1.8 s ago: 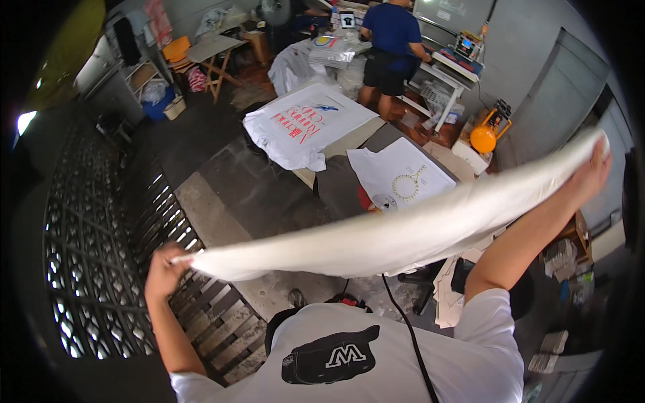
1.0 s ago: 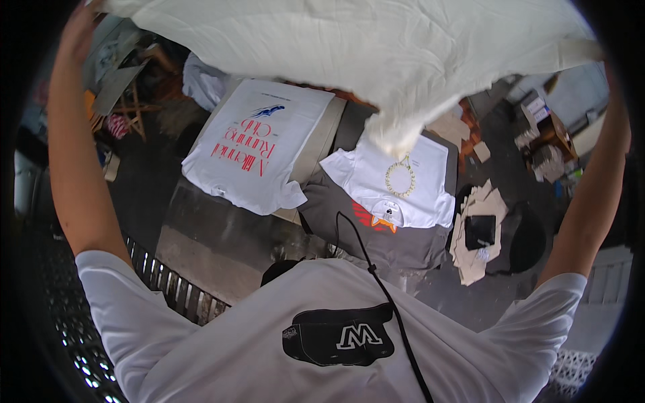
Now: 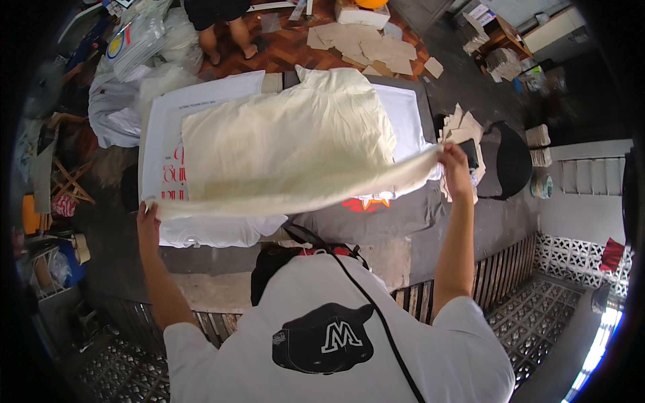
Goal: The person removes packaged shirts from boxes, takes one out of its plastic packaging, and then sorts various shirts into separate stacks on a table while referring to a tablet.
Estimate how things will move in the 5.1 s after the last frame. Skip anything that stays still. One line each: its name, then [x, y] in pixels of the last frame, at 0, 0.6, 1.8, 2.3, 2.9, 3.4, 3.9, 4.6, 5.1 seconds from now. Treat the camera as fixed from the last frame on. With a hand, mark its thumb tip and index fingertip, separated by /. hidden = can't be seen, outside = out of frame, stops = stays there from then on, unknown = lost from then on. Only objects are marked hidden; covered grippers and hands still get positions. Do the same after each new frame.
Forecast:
cream t-shirt: [292, 151] [287, 148] [302, 164] [294, 169] [303, 171] [289, 171] [292, 177] [298, 199] [316, 192]
left hand: [156, 208]/[157, 203] [215, 216]/[209, 216] [191, 227]/[189, 235] [203, 240]/[197, 240] [212, 168]/[210, 161] [197, 141]/[201, 127] [187, 186]/[183, 178] [212, 224]/[208, 222] [229, 218]/[222, 193]
right hand: [441, 152]/[437, 150] [408, 178]/[412, 180] [424, 204]/[427, 203] [351, 135]/[338, 122] [386, 199]/[390, 193] [381, 100]/[395, 93] [426, 142]/[430, 149] [332, 187]/[337, 166] [299, 212]/[292, 205]

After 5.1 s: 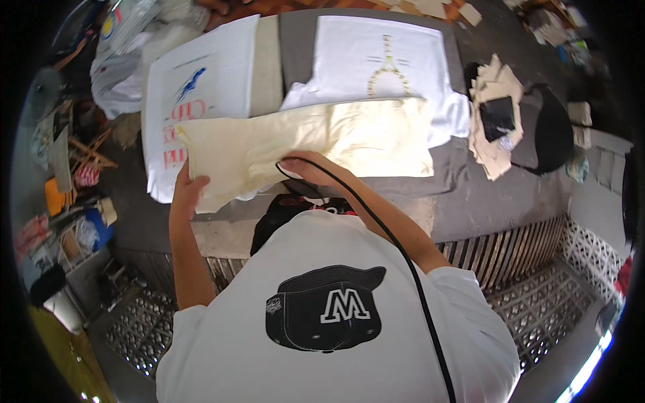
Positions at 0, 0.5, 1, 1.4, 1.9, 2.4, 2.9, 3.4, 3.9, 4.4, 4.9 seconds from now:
cream t-shirt: [307, 144] [300, 147] [318, 148] [338, 137] [393, 141] [387, 140] [597, 210] [598, 226] [614, 162] hidden hidden
left hand: [210, 179]/[205, 152] [190, 173]/[199, 151] [271, 168]/[276, 141] [253, 144]/[246, 143] [362, 118]/[361, 106] [370, 134]/[355, 122] [591, 227]/[597, 218] [603, 208]/[603, 195] [614, 159]/[611, 158] unknown
right hand: [284, 168]/[279, 159] [314, 222]/[304, 211] [296, 259]/[287, 255] [330, 263]/[322, 255] [428, 251]/[422, 244] [475, 239]/[473, 226] [590, 230]/[585, 210] unknown

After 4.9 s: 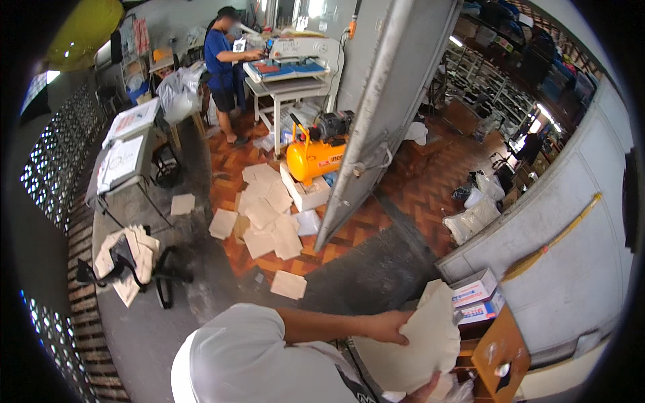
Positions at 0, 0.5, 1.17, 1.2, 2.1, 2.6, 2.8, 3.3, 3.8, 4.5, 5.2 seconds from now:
cream t-shirt: [415, 345] [475, 222] [481, 190] [483, 186] [496, 155] [499, 147] [498, 133] [502, 129] [506, 125] [496, 122] [486, 120]
left hand: [407, 342]/[424, 317] [340, 276]/[335, 278] [421, 189]/[418, 193] [422, 188]/[419, 191] [451, 136]/[449, 138] [455, 137]/[453, 139] [456, 133]/[454, 135] [466, 127]/[466, 129] [473, 124]/[472, 126] [474, 117]/[474, 119] [473, 96]/[474, 96]
right hand: [437, 366]/[431, 360] [487, 223]/[489, 222] [489, 187]/[490, 191] [491, 182]/[492, 186] [490, 175]/[490, 180] [500, 147]/[501, 149] [500, 135]/[502, 136] [492, 146]/[493, 149] [507, 125]/[508, 127] [496, 126]/[496, 129] [488, 117]/[489, 120]

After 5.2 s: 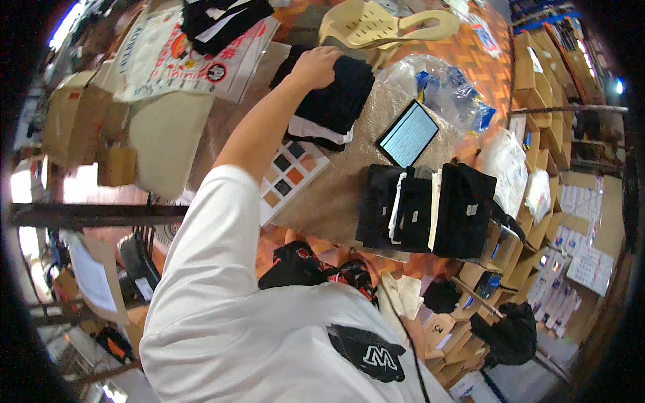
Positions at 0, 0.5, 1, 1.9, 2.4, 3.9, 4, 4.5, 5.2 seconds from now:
cream t-shirt: [401, 296] [385, 296] [380, 293] [354, 283] [393, 288] [265, 161] [261, 164] [245, 181] [201, 171]
folded dark navy shirt: [328, 91] [306, 114] [237, 172] [237, 172] hidden hidden hidden hidden hidden
folded black shirt: hidden [304, 93] [304, 93] [254, 141] [232, 169] hidden hidden hidden hidden
folded white shirt: [321, 131] [321, 131] [321, 131] [321, 131] [321, 131] [321, 131] [321, 131] [321, 101] [327, 97]
left hand: [330, 67]/[339, 53] [291, 104]/[313, 85] [271, 133]/[286, 120] [256, 146]/[278, 129] [248, 156]/[247, 128] [225, 169]/[211, 158] [235, 160]/[216, 141] [229, 165]/[228, 137] [362, 134]/[359, 116]
right hand: [400, 318]/[407, 311] [381, 314]/[387, 307] [381, 309]/[388, 301] [352, 302]/[364, 294] [400, 313]/[412, 304] [346, 220]/[348, 208] [343, 222]/[345, 214] [332, 77]/[333, 64] [451, 151]/[452, 146]

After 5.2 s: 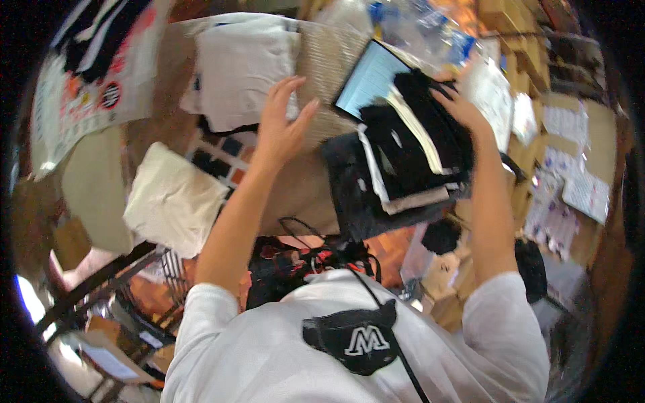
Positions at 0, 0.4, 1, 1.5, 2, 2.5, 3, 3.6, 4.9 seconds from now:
cream t-shirt: [173, 199] [173, 199] [173, 199] [173, 199] [173, 199] [204, 225] [213, 200] hidden hidden
folded white shirt: [245, 73] [266, 77] [168, 207] [155, 230] [179, 202] [169, 219] [177, 206] [145, 183] hidden
folded beige shirt: hidden hidden [246, 83] [246, 83] [246, 83] [246, 83] [246, 83] [266, 78] [102, 224]
folded blue and white shirt: hidden hidden [200, 77] [200, 77] [200, 77] [200, 77] [200, 77] [200, 77] [255, 69]
left hand: [309, 108]/[299, 84] [258, 38]/[258, 16] [163, 219]/[148, 200] [177, 201]/[159, 180] [195, 171]/[198, 144] [163, 224]/[168, 208] [173, 173]/[174, 158] [249, 56]/[255, 35] [251, 48]/[256, 35]
right hand: [435, 98]/[434, 90] [455, 149]/[472, 130] [455, 151]/[472, 131] [456, 150]/[474, 130] [458, 161]/[475, 138] [461, 164]/[476, 143] [462, 164]/[478, 142] [458, 167]/[477, 145] [461, 176]/[481, 154]

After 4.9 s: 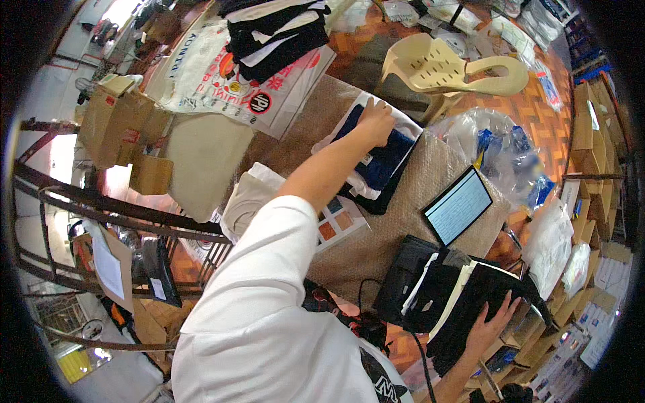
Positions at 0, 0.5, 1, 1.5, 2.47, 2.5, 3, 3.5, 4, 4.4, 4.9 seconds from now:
folded blue and white shirt: [375, 153] [246, 237] [270, 222] [270, 222] hidden hidden hidden hidden hidden hidden hidden
folded white shirt: hidden [362, 155] [381, 144] [369, 164] [273, 213] [273, 213] [273, 213] [273, 213] [273, 213] hidden hidden
folded black shirt: hidden [379, 200] [379, 200] [379, 200] [375, 155] [374, 154] [376, 157] [193, 332] [264, 197] stops
folded black shirt: hidden hidden hidden hidden hidden hidden hidden [372, 162] [372, 162] [380, 164] [322, 301]
left hand: [379, 135]/[386, 125] [229, 215]/[249, 201] [333, 154]/[350, 139] [348, 137]/[361, 130] [348, 146]/[360, 130] [357, 140]/[370, 124] [366, 134]/[378, 127] [164, 320]/[163, 301] [297, 135]/[309, 119] [382, 126]/[390, 113] [255, 272]/[246, 273]

